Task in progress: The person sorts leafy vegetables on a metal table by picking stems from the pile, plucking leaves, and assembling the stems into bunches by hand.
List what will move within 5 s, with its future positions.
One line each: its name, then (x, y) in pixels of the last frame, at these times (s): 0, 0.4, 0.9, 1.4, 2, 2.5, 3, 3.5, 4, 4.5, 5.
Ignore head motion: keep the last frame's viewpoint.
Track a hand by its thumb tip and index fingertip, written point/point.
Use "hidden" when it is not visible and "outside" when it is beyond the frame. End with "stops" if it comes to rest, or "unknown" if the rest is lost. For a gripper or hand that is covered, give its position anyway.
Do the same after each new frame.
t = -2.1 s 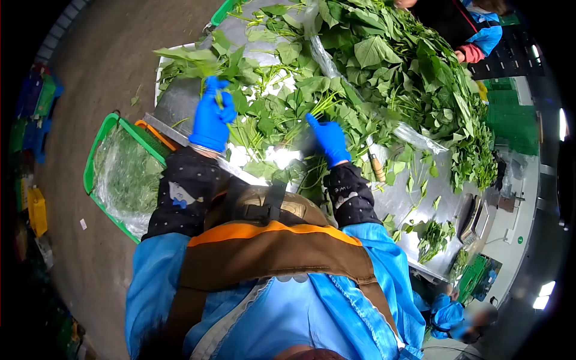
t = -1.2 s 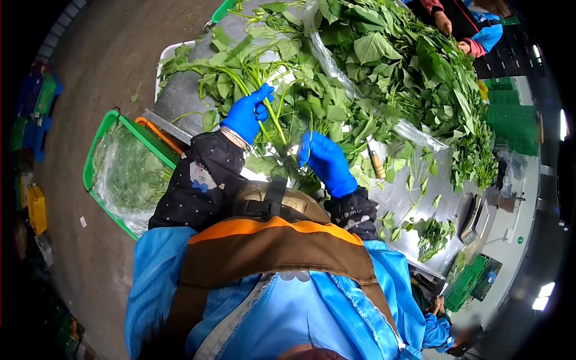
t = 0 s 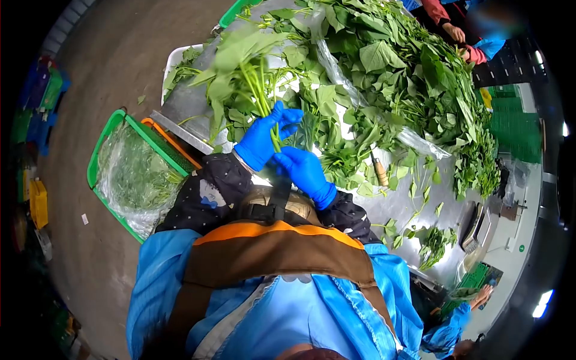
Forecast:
thick bunch of leafy stems: (256, 88) (240, 94) (251, 90) (279, 96) (267, 100) (230, 92) (264, 84) (252, 87) (196, 72) (252, 89) (281, 86)
left hand: (279, 105)/(293, 115) (258, 99)/(274, 104) (282, 110)/(292, 111) (303, 123)/(305, 125) (282, 111)/(296, 123) (251, 101)/(259, 115) (291, 103)/(294, 100) (272, 98)/(285, 100) (221, 75)/(227, 67) (269, 106)/(278, 105) (308, 113)/(309, 116)
right hand: (278, 157)/(278, 159) (317, 141)/(320, 143) (348, 122)/(338, 118) (346, 114)/(338, 111) (292, 116)/(293, 115) (327, 109)/(329, 122) (320, 102)/(323, 104) (282, 134)/(281, 123) (297, 167)/(298, 144) (354, 208)/(354, 205) (383, 129)/(376, 132)

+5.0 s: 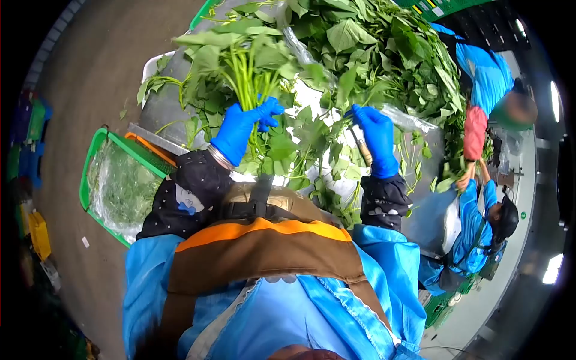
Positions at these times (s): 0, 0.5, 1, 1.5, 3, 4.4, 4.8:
thick bunch of leafy stems: (243, 79) (264, 100) (256, 102) (240, 93) (451, 186) (448, 211) (448, 211)
knife with wooden handle: (362, 147) (362, 147) (362, 147) (362, 147) (362, 147) (355, 147) (345, 173)
heap of loose leaf scraps: (279, 139) (279, 139) (279, 139) (279, 139) (279, 139) (205, 87) (168, 49)
left hand: (273, 102)/(276, 105) (290, 129)/(290, 127) (279, 128)/(280, 127) (268, 116)/(268, 113) (394, 209)/(394, 197) (237, 118)/(241, 101) (172, 57)/(174, 48)
right hand: (357, 108)/(351, 112) (333, 97)/(331, 100) (301, 125)/(296, 115) (283, 141)/(283, 142) (432, 214)/(435, 214) (354, 158)/(360, 149) (342, 179)/(346, 168)

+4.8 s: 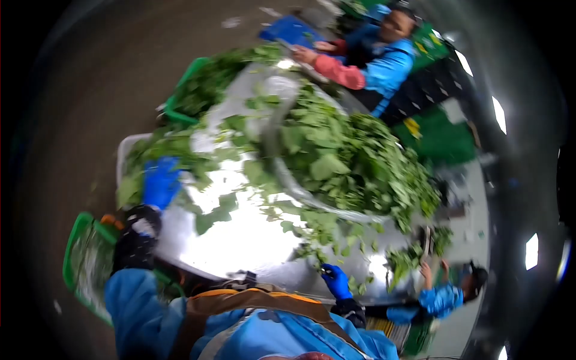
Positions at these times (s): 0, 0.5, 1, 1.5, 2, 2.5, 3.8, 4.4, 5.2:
heap of loose leaf scraps: (162, 157) (147, 163) stops
large loose handful of leafy greens: hidden (385, 159) (385, 159) (385, 159) (377, 155) (366, 148) (399, 155) (424, 170) (296, 211)
left hand: (176, 181)/(178, 171) (186, 181)/(185, 168) (235, 224)/(232, 208) unknown
right hand: (323, 275)/(325, 267) (341, 256)/(343, 248) (376, 173)/(384, 155) (384, 168)/(392, 150) (378, 132)/(388, 121) (367, 135)/(376, 137) (422, 168)/(423, 156) (435, 184)/(435, 179) (308, 258)/(319, 227)

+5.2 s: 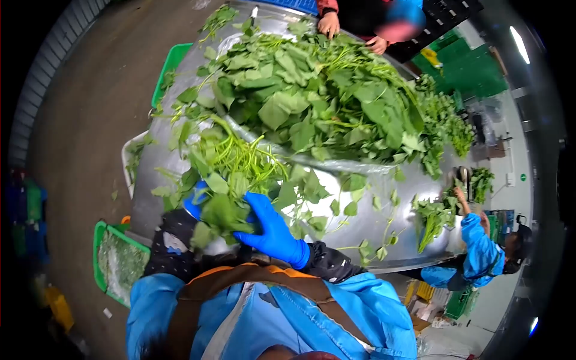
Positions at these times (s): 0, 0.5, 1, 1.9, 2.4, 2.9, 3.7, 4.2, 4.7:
knife with wooden handle: (319, 246) (319, 246) (319, 246) (319, 246) (319, 246) (319, 246) (319, 246) (347, 248) (296, 244)
large loose handful of leafy greens: (229, 175) (209, 205) (209, 213) (208, 203) (206, 187) (170, 174) (209, 175) stops
left hand: (210, 168)/(228, 167) (182, 181)/(189, 150) (214, 203)/(221, 193) (230, 234)/(234, 218) (216, 183)/(205, 178) (131, 166)/(136, 154) (250, 224)/(251, 216) (260, 219)/(263, 211) (261, 225)/(259, 218)
right hand: (239, 235)/(246, 192) (236, 239)/(230, 225) (245, 223)/(252, 214) (280, 199)/(282, 187) (219, 158)/(224, 166) (234, 249)/(216, 225) (346, 238)/(346, 236) (341, 253)/(346, 247) (289, 244)/(292, 239)

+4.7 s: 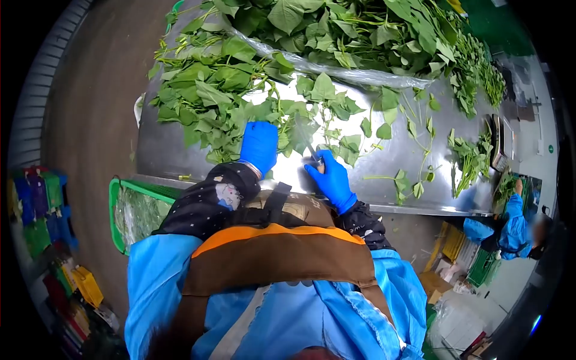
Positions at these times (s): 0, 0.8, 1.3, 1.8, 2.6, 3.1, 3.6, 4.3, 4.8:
knife with wooden handle: (317, 160) (348, 182) (370, 162) stops
large loose handful of leafy greens: (212, 99) (212, 99) (248, 103) (260, 101) (239, 101) stops
small bunch of leafy stems: hidden hidden hidden hidden hidden hidden (274, 151) (295, 81) (277, 121)
left hand: (275, 145)/(273, 136) (272, 138)/(265, 122) (268, 128)/(289, 123) (245, 125)/(255, 108) (232, 126)/(234, 99) (218, 134)/(214, 121) (264, 161)/(261, 158) (287, 90)/(279, 89) (279, 138)/(278, 136)
right hand: (310, 166)/(313, 160) (349, 185)/(352, 182) (369, 164)/(372, 153) (357, 143)/(359, 132) (358, 134)/(368, 118) (251, 135)/(250, 120) (302, 135)/(296, 137) (298, 136)/(291, 130) (295, 132)/(284, 126)

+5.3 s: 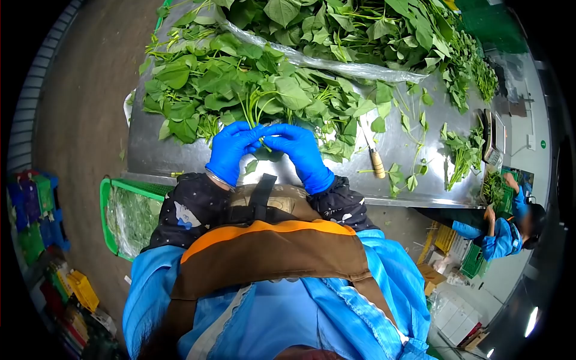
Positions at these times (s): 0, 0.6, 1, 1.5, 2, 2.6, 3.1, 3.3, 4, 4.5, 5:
small bunch of leafy stems: (253, 112) (247, 113) (187, 115) (231, 116) (271, 118) (241, 114) (233, 117) (240, 120) (230, 111) (212, 118) (245, 119)
left hand: (259, 131)/(257, 131) (254, 126)/(251, 129) (194, 110)/(205, 104) (253, 119)/(261, 114) (284, 131)/(288, 129) (260, 120)/(266, 120) (248, 126)/(253, 122) (253, 128)/(260, 124) (248, 122)/(253, 108) (241, 121)/(246, 116) (260, 128)/(270, 124)
right hand: (269, 138)/(265, 129) (265, 139)/(262, 136) (285, 149)/(291, 151) (301, 141)/(305, 136) (287, 154)/(292, 148) (315, 163)/(319, 155) (288, 172)/(286, 169) (286, 157)/(286, 139) (307, 149)/(314, 144) (324, 143)/(324, 135) (306, 150)/(306, 144)

